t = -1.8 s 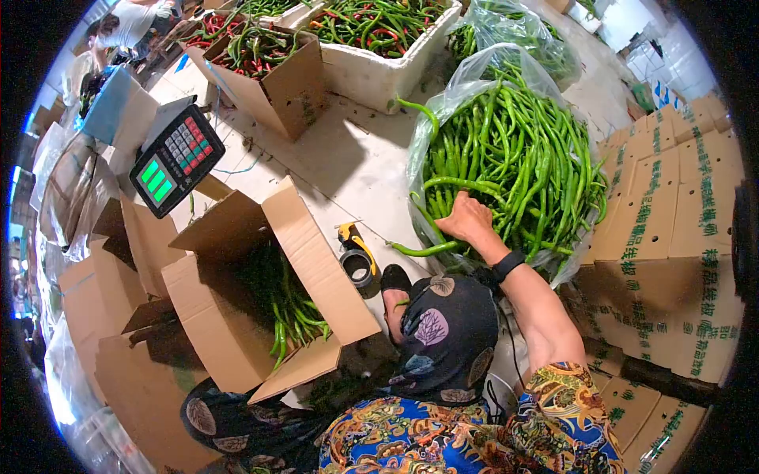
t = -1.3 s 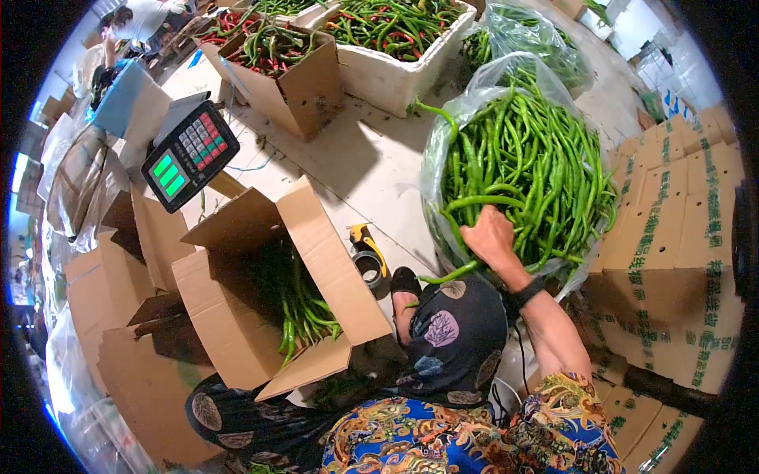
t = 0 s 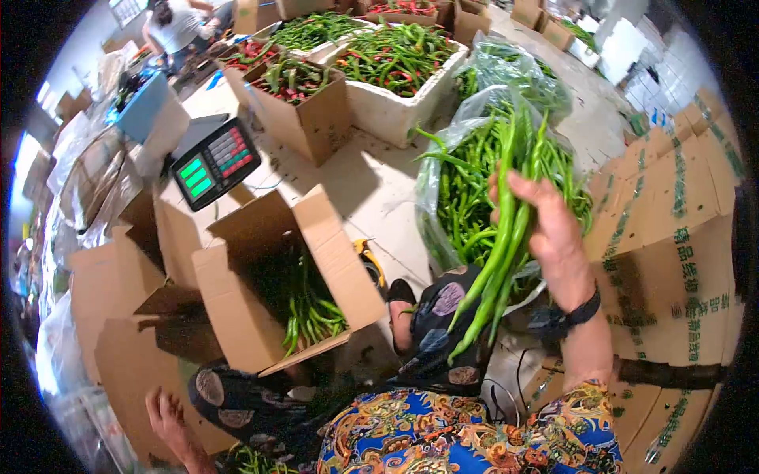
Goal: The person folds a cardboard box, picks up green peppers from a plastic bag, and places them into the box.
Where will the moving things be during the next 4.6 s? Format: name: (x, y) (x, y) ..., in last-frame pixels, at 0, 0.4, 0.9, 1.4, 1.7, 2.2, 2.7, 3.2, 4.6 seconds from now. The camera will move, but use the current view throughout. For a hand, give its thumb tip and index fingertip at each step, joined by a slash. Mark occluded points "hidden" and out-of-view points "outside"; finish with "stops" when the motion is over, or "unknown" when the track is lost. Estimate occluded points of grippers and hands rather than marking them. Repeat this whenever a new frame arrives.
bunch of green peppers: (510, 225) (376, 305) (362, 318) (360, 317) (360, 313) (368, 313) (402, 308) (367, 328) (344, 346)
left hand: (170, 400)/(166, 390) (376, 363)/(364, 338) (350, 357)/(352, 343) (346, 360)/(345, 336) (356, 363)/(345, 330) (345, 365)/(342, 333) (249, 316)/(265, 292) (295, 294)/(293, 274) (360, 382)/(345, 357)
right hand: (512, 175)/(499, 177) (366, 325)/(358, 304) (358, 338)/(344, 315) (368, 341)/(345, 312) (370, 348)/(343, 313) (373, 329)/(350, 290) (405, 306)/(372, 273) (380, 337)/(335, 320) (324, 326)/(317, 304)

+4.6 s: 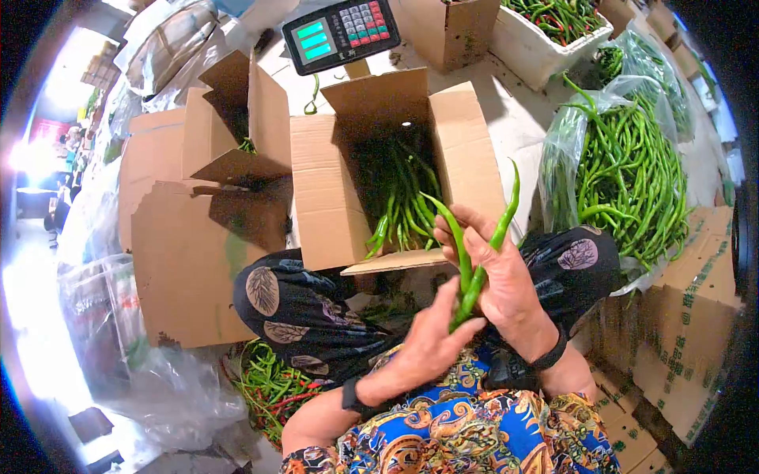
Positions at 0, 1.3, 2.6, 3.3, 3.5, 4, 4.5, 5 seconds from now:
bunch of green peppers: hidden hidden (604, 149) (670, 179) (692, 184) (630, 190) (587, 202) (554, 219)
left hand: (471, 315)/(461, 279) (428, 196)/(425, 190) (424, 203)/(423, 194) (482, 235)/(492, 220) (640, 301)/(655, 325) unknown
right hand: (471, 234)/(458, 206) (597, 144)/(616, 139) (599, 133)/(601, 135) (672, 154)/(672, 146) (705, 154)/(696, 142) (648, 139)/(619, 112) (601, 162)/(579, 141) (563, 178)/(549, 158)

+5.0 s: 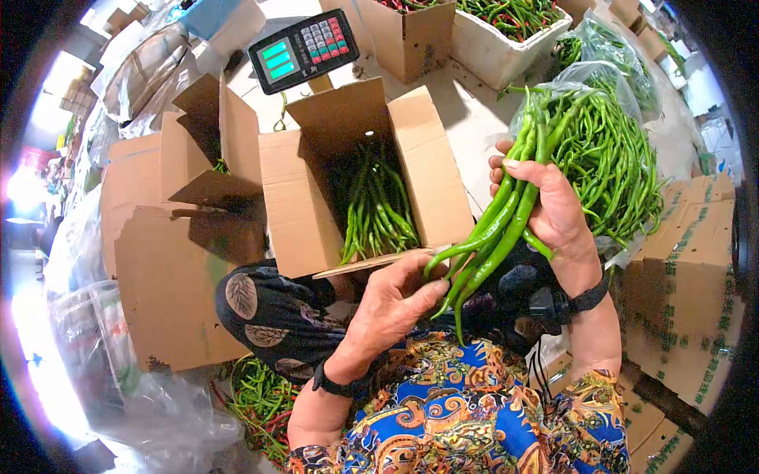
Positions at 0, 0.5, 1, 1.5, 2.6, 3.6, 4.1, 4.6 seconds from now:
bunch of green peppers: (512, 201) (520, 206) (525, 209) (504, 219) (480, 219) (440, 233) (489, 213) (467, 182)
left hand: (445, 287)/(445, 272) (447, 304)/(459, 294) (452, 289)/(467, 282) (411, 297)/(421, 293) (242, 384)/(239, 373) (414, 275)/(423, 254) (360, 245)/(372, 218) (453, 264)/(443, 229)
right hand: (515, 161)/(502, 146) (523, 167)/(512, 155) (528, 166)/(526, 158) (507, 194)/(494, 174) (475, 200)/(451, 190) (439, 217)/(434, 205) (486, 191)/(468, 179) (463, 178)/(442, 153)

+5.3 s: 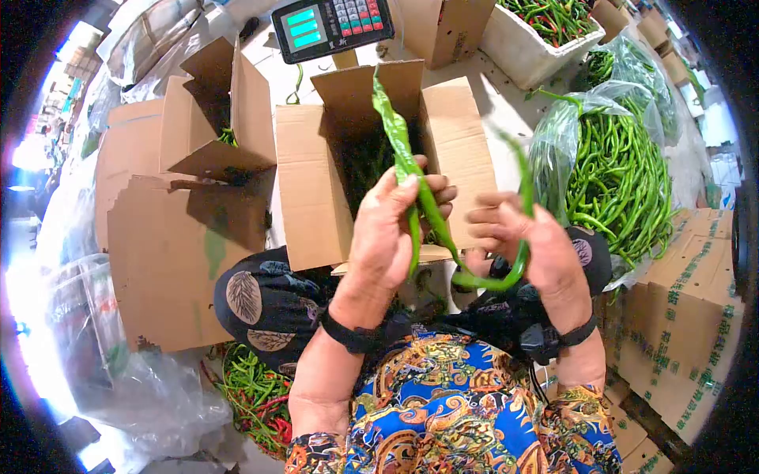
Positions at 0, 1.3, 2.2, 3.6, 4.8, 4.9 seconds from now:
bunch of green peppers: (417, 196) (413, 186) (396, 206) (389, 200) stops
bunch of green peppers: hidden hidden hidden (582, 145) (639, 183) (648, 197)
left hand: (417, 177)/(426, 162) (408, 189)/(419, 173) (416, 229)/(422, 202) (426, 216)/(433, 185) (428, 229)/(435, 196) (429, 230)/(436, 197)
right hand: (503, 205)/(480, 200) (496, 219)/(477, 209) (610, 182)/(604, 175) (571, 123)/(571, 131) (642, 182)/(636, 181) (648, 198)/(641, 190)

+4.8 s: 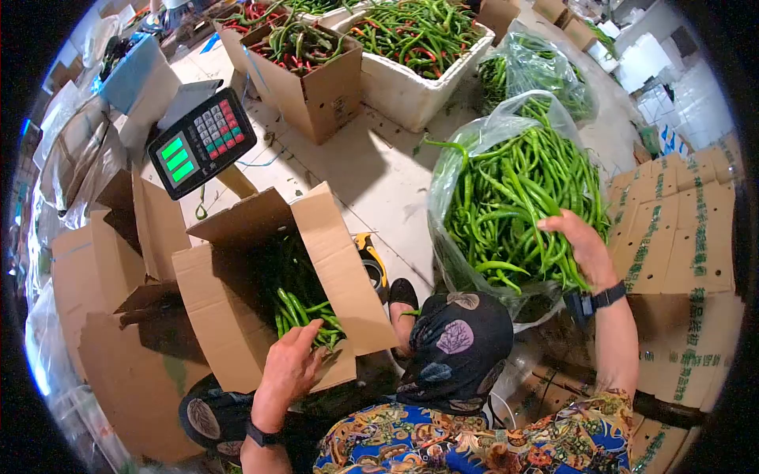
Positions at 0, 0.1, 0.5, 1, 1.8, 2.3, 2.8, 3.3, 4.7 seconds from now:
bunch of green peppers: (546, 223) (561, 233) (585, 265) (553, 310) (465, 339) (460, 334) (423, 346) (413, 344) (434, 340)
curved green pepper: (504, 214) (514, 216) (542, 226) (507, 266) (413, 349) (168, 438) hidden hidden hidden
left hand: (323, 352)/(319, 323) (323, 353)/(319, 323) (355, 374)/(358, 346) (448, 342)/(445, 310) (433, 358)/(431, 333) (188, 436)/(176, 417) outside/(266, 456) (349, 409)/(345, 391) (269, 334)/(276, 314)
right hand: (548, 222)/(543, 219) (560, 237)/(553, 224) (586, 286)/(573, 264) (553, 348)/(531, 324) (448, 375)/(439, 350) (465, 357)/(436, 337) (427, 374)/(399, 349) (406, 377)/(380, 347) (455, 355)/(397, 326)

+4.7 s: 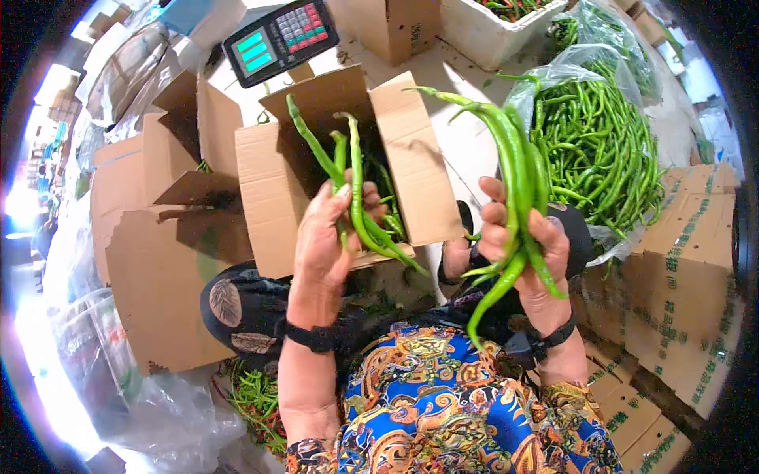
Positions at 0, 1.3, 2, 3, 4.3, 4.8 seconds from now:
bunch of green peppers: (522, 196) (458, 191) (454, 200) (511, 180) hidden hidden
pair of long green peppers: hidden hidden hidden hidden (482, 228) (505, 170)
left hand: (338, 186)/(348, 171) (433, 249)/(428, 224) (227, 384)/(210, 366) (307, 185)/(336, 164) (374, 192)/(366, 183) (392, 185)/(391, 170)
right hand: (543, 212)/(484, 181) (459, 222)/(428, 206) (426, 234)/(417, 214) (520, 207)/(493, 193) (485, 236)/(486, 223) (498, 181)/(495, 157)

